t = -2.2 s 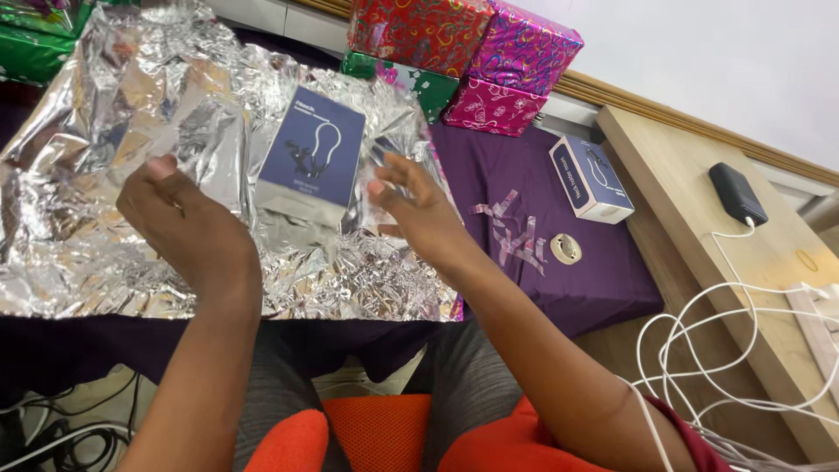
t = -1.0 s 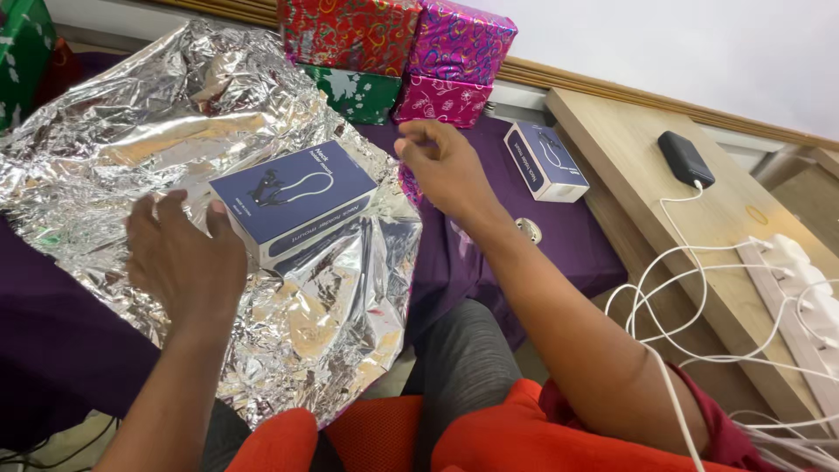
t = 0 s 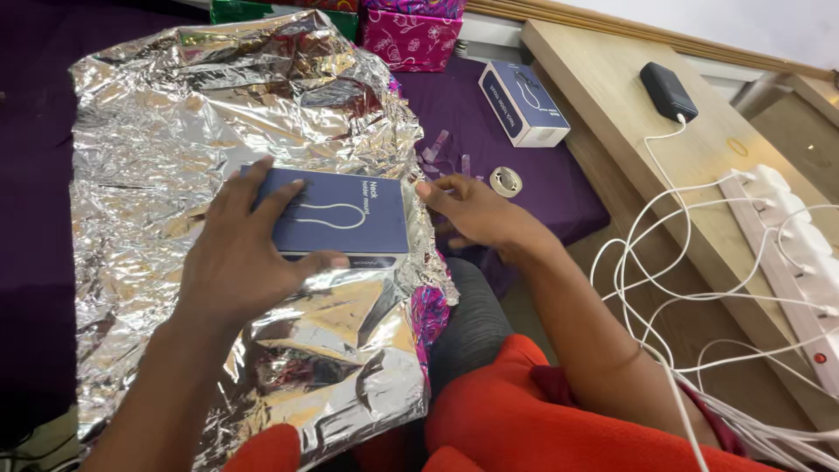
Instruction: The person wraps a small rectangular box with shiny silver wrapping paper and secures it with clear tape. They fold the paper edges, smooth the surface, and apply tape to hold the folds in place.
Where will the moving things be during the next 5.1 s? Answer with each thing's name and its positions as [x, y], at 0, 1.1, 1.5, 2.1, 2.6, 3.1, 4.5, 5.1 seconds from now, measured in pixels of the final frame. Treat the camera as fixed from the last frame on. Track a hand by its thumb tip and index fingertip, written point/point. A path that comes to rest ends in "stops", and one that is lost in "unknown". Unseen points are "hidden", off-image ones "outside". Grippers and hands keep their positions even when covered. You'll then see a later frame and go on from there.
blue and white neck holder box: [328, 216] [304, 146] [293, 146] [296, 159] [319, 161] [315, 148] [295, 171] [305, 180]
silver and pink wrapping paper: [256, 236] [296, 216] [296, 216] [296, 216] [296, 216] [293, 224] [283, 246] [292, 241]
left hand: [340, 258]/[290, 179] [283, 192]/[227, 155] [274, 194]/[218, 160] [264, 194]/[222, 161] [354, 212]/[326, 124] [348, 180]/[312, 137] [275, 201]/[245, 86] [273, 199]/[264, 145]
right hand: [426, 191]/[434, 197] [356, 189]/[373, 125] [357, 192]/[366, 129] [363, 206]/[368, 138] [397, 90]/[438, 32] [443, 130]/[441, 125] [334, 189]/[333, 130] [342, 191]/[325, 141]

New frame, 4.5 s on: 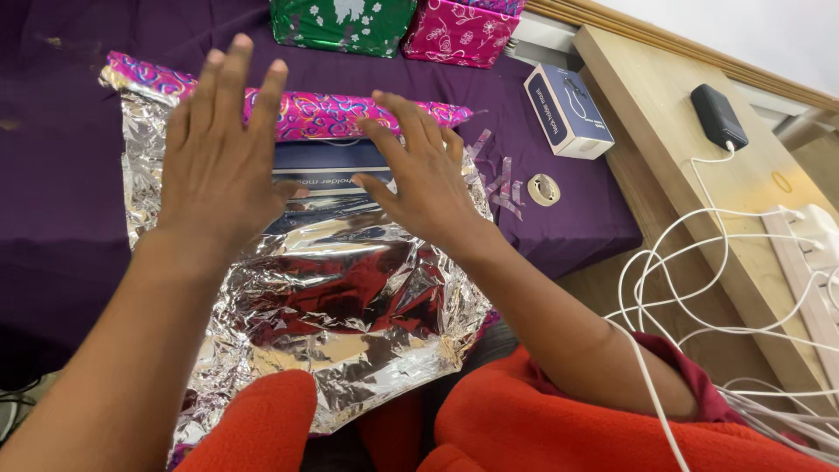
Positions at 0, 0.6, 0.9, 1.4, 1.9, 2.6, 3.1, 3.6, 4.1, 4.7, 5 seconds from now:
blue and white neck holder box: [324, 164] [331, 173] [332, 164] [343, 170] [348, 166] [353, 165] [350, 184] [351, 170] [352, 182] hidden hidden
silver and pink wrapping paper: [308, 243] [315, 236] [314, 225] [321, 236] [320, 220] [330, 212] [326, 214] [330, 214] [327, 215] [327, 203] [330, 195]
left hand: [301, 193]/[284, 72] [297, 190]/[293, 133] [296, 172]/[299, 125] [313, 180]/[306, 127] [314, 170]/[307, 148] [312, 156]/[319, 133] [301, 165]/[317, 162] [292, 154]/[306, 145] [298, 170]/[312, 143] [325, 188]/[336, 146] [329, 154]/[327, 144]
right hand: [362, 186]/[368, 125] [369, 188]/[357, 136] [363, 177]/[362, 138] [377, 186]/[365, 136] [383, 168]/[377, 140] [388, 160]/[383, 145] [391, 175]/[388, 163] [391, 173]/[388, 140] [397, 175]/[389, 157] [387, 193]/[383, 142] [396, 192]/[390, 177]

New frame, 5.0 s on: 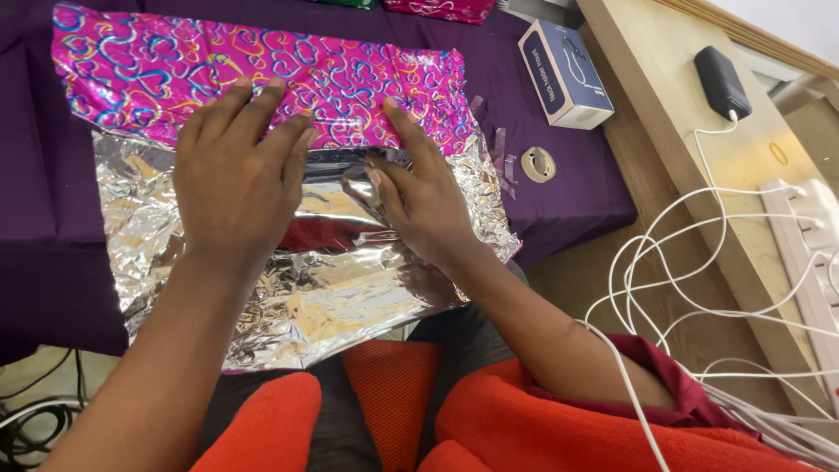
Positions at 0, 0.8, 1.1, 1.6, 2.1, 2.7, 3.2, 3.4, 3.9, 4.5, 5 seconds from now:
blue and white neck holder box: hidden hidden hidden hidden [331, 133] [353, 95] [350, 117] [338, 119] [325, 103] [328, 113] [322, 116]
silver and pink wrapping paper: [302, 184] [301, 196] [299, 197] [306, 198] [339, 231] [331, 194] [334, 205] [343, 208] [316, 213] [307, 223] [297, 221]
left hand: [299, 135]/[296, 123] [270, 155]/[294, 113] [267, 143]/[322, 77] [284, 165]/[315, 86] [295, 145]/[312, 72] [312, 123]/[321, 53] [325, 132]/[337, 62] [311, 111]/[325, 52] [283, 82]/[305, 46] [277, 82]/[302, 50] [279, 92]/[289, 53]
right hand: [377, 178]/[370, 160] [367, 157]/[358, 101] [373, 169]/[358, 104] [371, 166]/[362, 111] [377, 133]/[364, 93] [386, 85]/[369, 50] [393, 93]/[371, 71] [386, 75]/[380, 54] [399, 82]/[395, 61] [436, 100]/[430, 89] [376, 128]/[379, 60]

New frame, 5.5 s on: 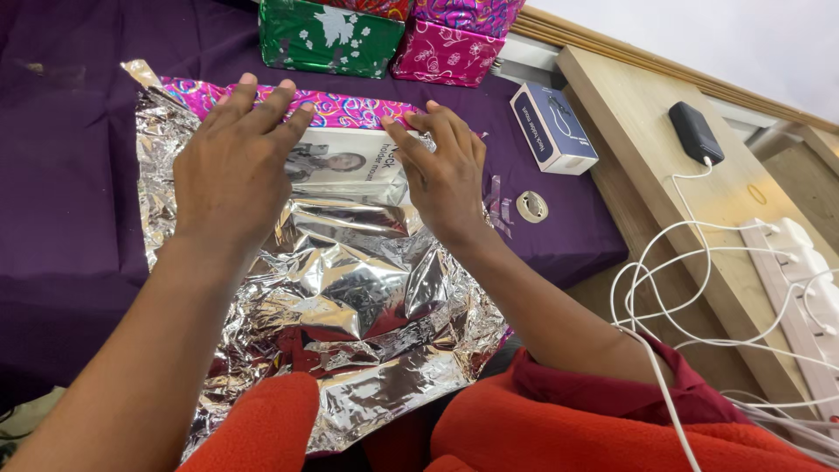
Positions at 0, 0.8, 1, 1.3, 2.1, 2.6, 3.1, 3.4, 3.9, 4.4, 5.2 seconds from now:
blue and white neck holder box: [330, 156] [330, 137] stops
silver and pink wrapping paper: [321, 249] [304, 285] stops
roll of clear tape: [531, 206] [531, 206] [531, 206] [531, 206] [546, 194] [584, 184] [564, 151] [476, 135] [266, 85] [341, 134] [337, 167]
left hand: [264, 146]/[306, 105] [380, 141]/[393, 120] [441, 184]/[459, 165] [475, 217]/[488, 202] [505, 216]/[487, 213] [510, 207]/[503, 202] [525, 151]/[522, 111] [454, 120]/[449, 89] [248, 75]/[285, 69] [318, 104]/[303, 86] [313, 136]/[321, 124]
right hand: [397, 155]/[386, 122] [449, 168]/[460, 126] [489, 184]/[494, 162] [551, 204]/[555, 193] [522, 206]/[558, 189] [559, 203]/[600, 154] [596, 157]/[534, 144] [532, 129]/[468, 113] [355, 136]/[367, 70] [400, 133]/[402, 86] [404, 134]/[391, 135]

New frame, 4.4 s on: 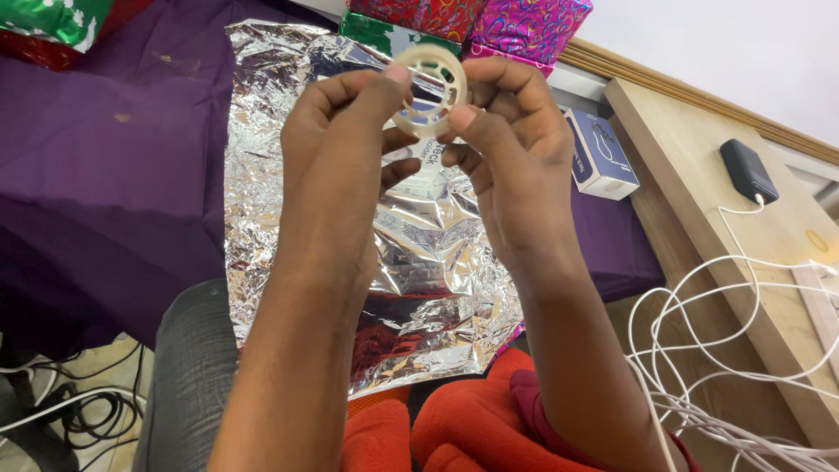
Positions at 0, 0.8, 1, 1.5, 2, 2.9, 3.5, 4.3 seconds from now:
roll of clear tape: [426, 90] [413, 127] [399, 124] [412, 141] [410, 146] [406, 168] [420, 175] [434, 183]
left hand: [402, 76]/[384, 70] [387, 112]/[392, 107] [372, 111]/[375, 107] [390, 133]/[385, 130] [386, 136]/[385, 131] [381, 149]/[392, 147] [401, 157]/[410, 155] [411, 173]/[417, 166]
right hand: [466, 109]/[470, 73] [465, 118]/[452, 121] [449, 124]/[440, 124] [450, 133]/[439, 127] [458, 133]/[422, 121] [453, 152]/[435, 150] [461, 160]/[443, 157] [465, 173]/[455, 179]

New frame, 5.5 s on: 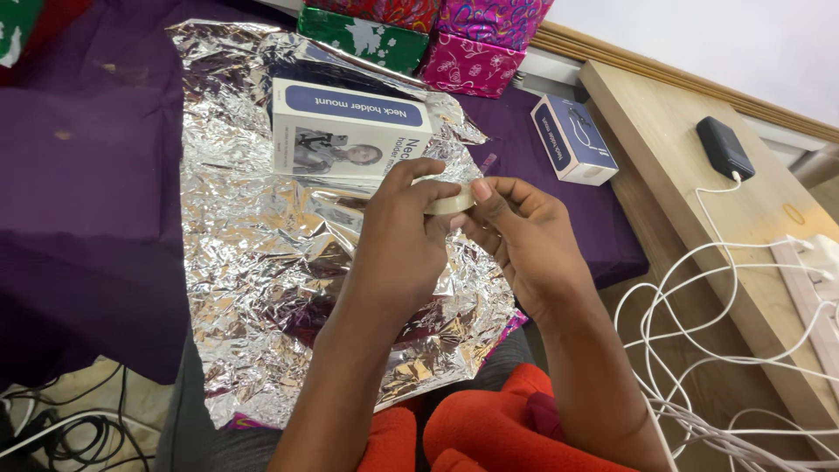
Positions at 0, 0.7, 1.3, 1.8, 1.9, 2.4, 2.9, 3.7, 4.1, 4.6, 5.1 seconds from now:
roll of clear tape: [451, 199] [402, 201] [413, 194] [415, 193] [415, 192] [422, 197] [430, 201] [431, 201] [430, 197] [431, 204] [426, 207]
left hand: [449, 219]/[455, 195] [394, 216]/[402, 193] [392, 216]/[402, 178] [388, 213]/[402, 183] [393, 210]/[404, 184] [406, 215]/[415, 182] [411, 223]/[420, 186] [422, 221]/[427, 198] [417, 221]/[427, 194] [438, 218]/[434, 209] [426, 222]/[426, 217]
right hand: [483, 184]/[468, 189] [435, 182]/[419, 183] [438, 178]/[425, 180] [439, 179]/[424, 179] [441, 181]/[422, 180] [451, 178]/[435, 179] [453, 179]/[436, 196] [462, 184]/[449, 192] [464, 184]/[447, 185] [463, 187]/[451, 190] [454, 196]/[445, 192]

